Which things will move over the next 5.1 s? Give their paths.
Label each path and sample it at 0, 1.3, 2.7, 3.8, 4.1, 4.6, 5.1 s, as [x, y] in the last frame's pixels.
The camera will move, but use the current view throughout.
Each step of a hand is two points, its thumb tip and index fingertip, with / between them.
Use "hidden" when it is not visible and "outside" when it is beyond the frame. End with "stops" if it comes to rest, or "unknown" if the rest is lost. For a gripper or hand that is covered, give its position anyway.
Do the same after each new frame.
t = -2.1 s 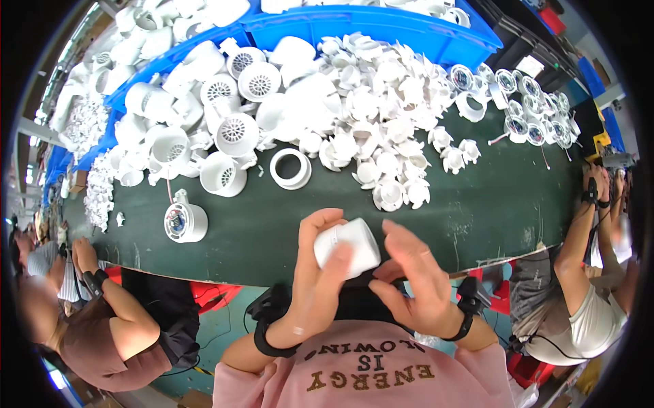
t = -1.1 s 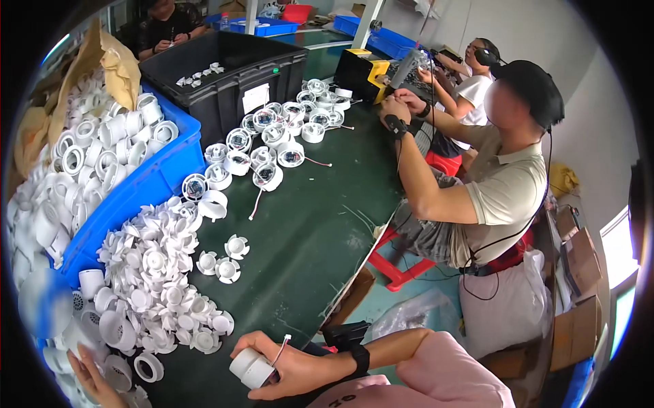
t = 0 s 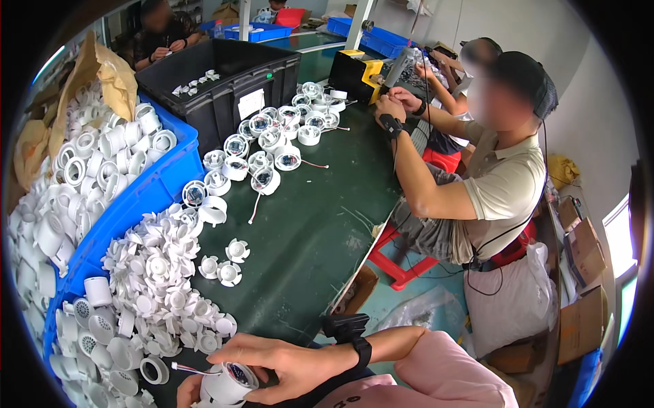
white wired fan motor assembly: [233, 381] [238, 393] [204, 407] outside stops
white fan housing with grille: [217, 394] [232, 397] [205, 403] outside stops
round white wired motor module: [266, 181] [266, 181] [266, 181] [240, 228] [236, 233] [240, 340] outside
white fan impeller: [237, 250] [237, 250] [237, 250] [237, 250] [234, 246] [225, 338] [239, 355]
left hand: [231, 407]/[198, 374] [238, 401]/[208, 373] outside/[190, 387] outside outside outside/[222, 381] outside/[241, 375]
right hand: [253, 394]/[212, 357] outside/[219, 372] [254, 343]/[227, 316] [248, 235]/[234, 213] [247, 241]/[229, 219] [249, 352]/[222, 327] outside/[243, 401]

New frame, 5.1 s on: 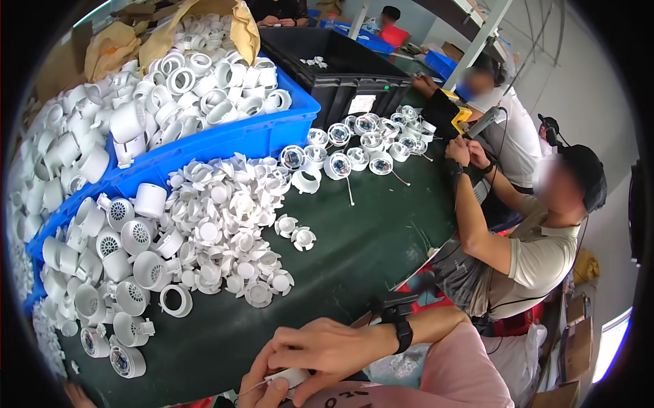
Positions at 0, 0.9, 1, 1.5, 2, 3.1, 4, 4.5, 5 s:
round white wired motor module: [287, 380] [285, 355] [277, 353] [251, 363] [250, 370] [255, 385] [278, 347] [274, 359] [266, 357]
white fan impeller: [289, 315] [296, 350] [288, 349] [261, 361] [261, 368] hidden hidden hidden hidden
white plastic ring shroud: [306, 180] [295, 317] [285, 325] [276, 355] [275, 363] [275, 381] [259, 334] [251, 361] [237, 367]
white fan housing with grille: hidden hidden hidden hidden hidden hidden [86, 277] [90, 266] [221, 386]
left hand: [283, 373]/[277, 337] [266, 330]/[301, 326] [259, 329]/[292, 325] [242, 352]/[257, 341] [245, 364]/[251, 345] [260, 386]/[257, 358] [285, 388]/[231, 335] [104, 264]/[78, 262] [246, 405]/[207, 343]
right hand: [305, 394]/[271, 363] [316, 309]/[276, 296] [312, 330]/[275, 322] [293, 375]/[268, 339] [287, 385]/[269, 348] [287, 400]/[273, 384] [274, 371]/[274, 302] [282, 380]/[264, 327] [287, 386]/[257, 323]

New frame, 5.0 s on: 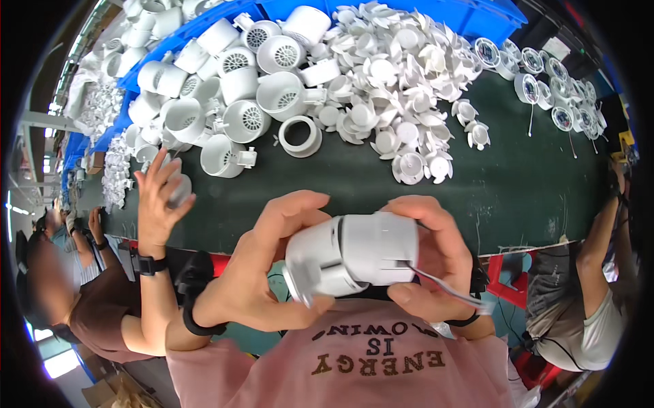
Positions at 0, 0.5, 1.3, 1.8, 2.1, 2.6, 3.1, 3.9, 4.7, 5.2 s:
round white wired motor module: [393, 248] [371, 259] [362, 248] [170, 213] [162, 214] [158, 206] stops
white fan housing with grille: [319, 263] [345, 256] [346, 242] [176, 213] [168, 214] [165, 206] stops
round white wired motor module: [526, 88] [526, 88] [526, 88] [530, 88] [511, 111] [512, 142] [510, 142] [290, 227] [294, 233] [323, 236]
white fan impeller: [477, 135] [477, 135] [477, 135] [477, 135] [477, 135] [477, 135] [500, 142] [316, 234] [323, 226] [344, 236]
white plastic ring shroud: [320, 72] [320, 72] [320, 72] [320, 72] [320, 72] [320, 72] [320, 72] [320, 72] [346, 258] [364, 236]
left hand: [322, 294]/[323, 199] [349, 291]/[343, 213] [345, 271]/[331, 196] [157, 210]/[167, 200] [148, 213]/[152, 208] [256, 228]/[246, 201] [303, 238]/[301, 206] [318, 228]/[312, 189] [314, 246]/[320, 200] [315, 218]/[341, 206]
right hand: [390, 295]/[399, 199] [365, 298]/[373, 220] [344, 289]/[377, 214] [520, 102]/[532, 77] [511, 121]/[513, 94] [519, 153]/[515, 124] [516, 154]/[511, 123] [348, 136]/[334, 89] [349, 229]/[348, 225] [359, 259]/[357, 201]

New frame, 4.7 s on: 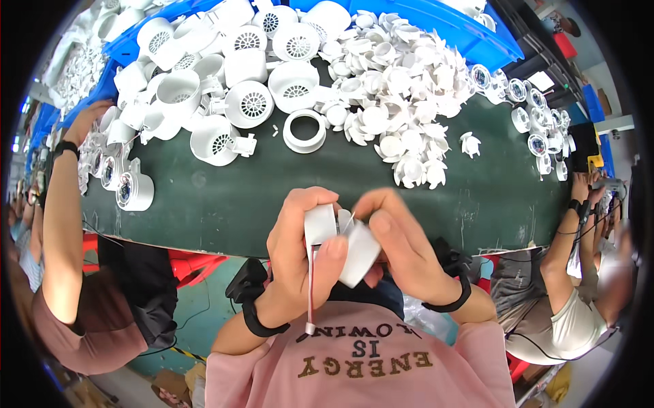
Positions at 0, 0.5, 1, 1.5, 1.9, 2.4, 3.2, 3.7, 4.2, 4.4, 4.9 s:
round white wired motor module: [320, 226] [346, 231] [358, 243] [391, 222] [406, 241] [396, 238] [381, 234] [358, 225] [152, 218] [147, 207] [153, 200]
white fan impeller: [343, 221] [353, 233] hidden hidden hidden hidden hidden hidden hidden hidden hidden
white plastic ring shroud: [359, 255] [373, 233] [371, 249] [387, 200] [385, 221] [349, 229] hidden hidden hidden hidden hidden
white fan housing with grille: [248, 104] [248, 104] [248, 104] [248, 104] [245, 104] [340, 193] [348, 237] [331, 211] [157, 218] [154, 209] [163, 201]
round white wired motor module: [538, 145] [538, 145] [538, 145] [538, 145] [538, 145] [538, 145] [538, 145] [538, 145] [536, 144] [533, 145] [476, 146]
white fan impeller: [470, 144] [470, 144] [470, 144] [470, 144] [470, 144] [470, 144] [470, 144] [470, 144] [470, 144] [470, 144] [478, 156]
left hand: [341, 241]/[332, 194] [332, 212]/[347, 203] [344, 242]/[347, 209] [393, 269]/[366, 186] [248, 128]/[235, 77] [324, 212]/[344, 154] [353, 253]/[348, 198] [343, 242]/[314, 169] [135, 204]/[143, 195] [134, 201]/[132, 190] [285, 248]/[288, 226]
right hand: [371, 225]/[357, 222] [369, 257]/[368, 198] [353, 272]/[360, 211] [366, 261]/[400, 179] [380, 262]/[406, 181] [375, 267]/[404, 184] [368, 278]/[379, 203] [368, 275]/[388, 207] [526, 141]/[540, 129] [528, 143]/[543, 139] [476, 154]/[477, 128]

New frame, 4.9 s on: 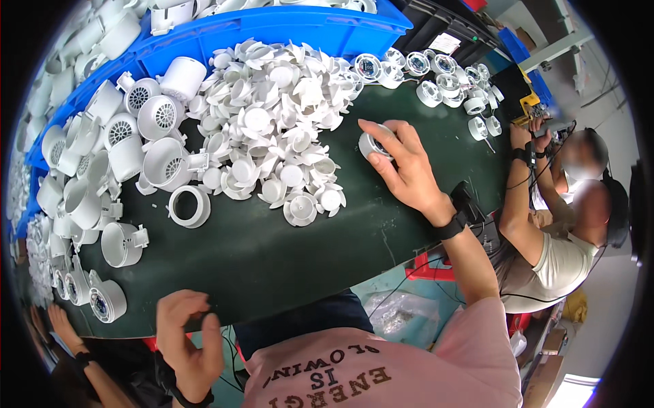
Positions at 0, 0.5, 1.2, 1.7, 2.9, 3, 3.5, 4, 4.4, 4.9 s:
round white wired motor module: [376, 144] [428, 159] [428, 158] [400, 154] [286, 305] [241, 322] [163, 302] [208, 303] [222, 306] [234, 316]
white fan impeller: [380, 156] [392, 167] [390, 167] [388, 167] hidden hidden [196, 285] hidden hidden hidden
white plastic ring shroud: [189, 206] [189, 206] [189, 206] [189, 206] [189, 206] [189, 206] [209, 255] [237, 300] [251, 302] [264, 310]
left hand: [207, 320]/[197, 304] [386, 200]/[401, 173] [393, 150]/[380, 151] [369, 265]/[379, 249] [315, 315]/[275, 256] [277, 312]/[232, 262] [159, 302]/[168, 261] [196, 283]/[221, 266] [203, 287]/[228, 269] [219, 304]/[239, 280]
right hand: [377, 154]/[371, 125] [449, 154]/[424, 132] [444, 154]/[424, 132] [406, 158]/[395, 130] [294, 322]/[272, 246] [257, 328]/[218, 261] [235, 267]/[237, 262] [256, 318]/[223, 277] [259, 325]/[238, 283] [272, 338]/[251, 297]

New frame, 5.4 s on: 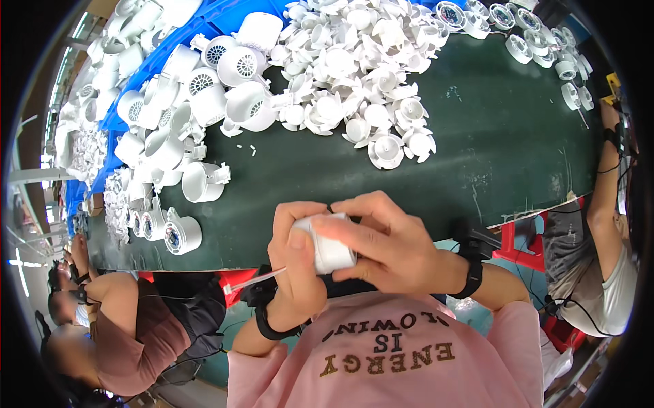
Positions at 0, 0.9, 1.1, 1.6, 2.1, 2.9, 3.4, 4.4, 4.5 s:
round white wired motor module: [309, 245] [329, 226] [383, 209] [392, 218] [337, 229] [361, 226] [220, 235] [178, 220] [178, 220]
white plastic ring shroud: [336, 244] [332, 196] [347, 206] [358, 232] hidden hidden hidden hidden hidden
white fan housing with grille: [202, 182] [202, 182] [202, 182] [280, 223] [310, 238] [342, 229] [221, 231] [187, 218] [187, 218]
round white wired motor module: [519, 49] [519, 49] [519, 49] [519, 49] [519, 49] [519, 49] [519, 49] [454, 135] [464, 134]
left hand: [294, 233]/[319, 213] [284, 227]/[332, 206] [237, 203]/[191, 182] [294, 248]/[261, 192] [269, 220]/[305, 204] [307, 210]/[333, 188] [220, 236]/[212, 210] [404, 182]/[414, 142] [409, 176]/[421, 139]
right hand: [340, 276]/[317, 232] [347, 247]/[341, 176] [395, 190]/[352, 165] [400, 237]/[375, 175] [345, 268]/[328, 197] [357, 265]/[351, 187] [480, 80]/[483, 51] [445, 158]/[446, 111] [454, 154]/[458, 109]

